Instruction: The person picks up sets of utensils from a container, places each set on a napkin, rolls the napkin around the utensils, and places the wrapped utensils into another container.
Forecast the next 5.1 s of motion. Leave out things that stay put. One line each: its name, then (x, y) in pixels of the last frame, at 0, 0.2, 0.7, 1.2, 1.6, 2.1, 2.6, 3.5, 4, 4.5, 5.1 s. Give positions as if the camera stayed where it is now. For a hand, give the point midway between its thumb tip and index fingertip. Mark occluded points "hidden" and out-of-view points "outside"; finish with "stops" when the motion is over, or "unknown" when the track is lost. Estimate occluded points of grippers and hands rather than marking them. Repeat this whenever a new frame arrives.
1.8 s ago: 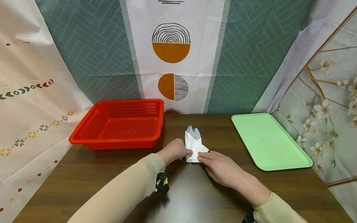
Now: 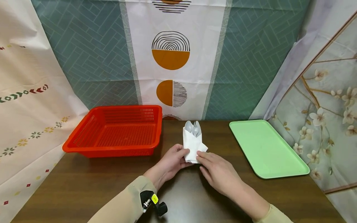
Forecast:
cutlery set wrapped in white napkin: (193, 142) (190, 137) (188, 133) (189, 133) (189, 133) (187, 133) (186, 134) (184, 134) (181, 136) stops
left hand: (187, 151) (186, 145) stops
right hand: (197, 164) (195, 158) (196, 148) (198, 146) (200, 147) (199, 147) (199, 147) (199, 147) (196, 148) (200, 142) (195, 145)

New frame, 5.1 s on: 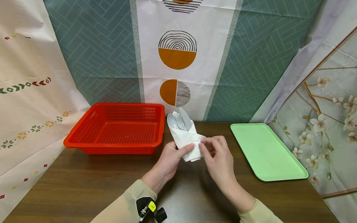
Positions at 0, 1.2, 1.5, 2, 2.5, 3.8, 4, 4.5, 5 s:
cutlery set wrapped in white napkin: (185, 135) (184, 135) (184, 135) (185, 135) (186, 135) (164, 126) (161, 125) (154, 123) (147, 121)
left hand: (191, 143) (190, 141) (188, 140) (188, 141) (188, 140) (165, 132) (163, 130) (156, 128) (148, 126)
right hand: (199, 145) (193, 149) (192, 150) (191, 151) (191, 153) (179, 149) (177, 149) (169, 147) (159, 149)

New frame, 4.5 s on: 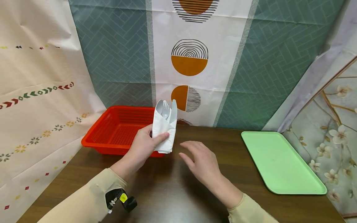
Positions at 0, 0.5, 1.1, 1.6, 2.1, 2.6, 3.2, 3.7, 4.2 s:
cutlery set wrapped in white napkin: (165, 126) (158, 125) (153, 120) (155, 122) (156, 125) (157, 130) (158, 134) stops
left hand: (166, 132) (158, 130) (153, 124) (154, 125) (153, 127) (154, 132) (155, 137) (154, 138) (155, 140)
right hand: (178, 151) (168, 152) (165, 156) stops

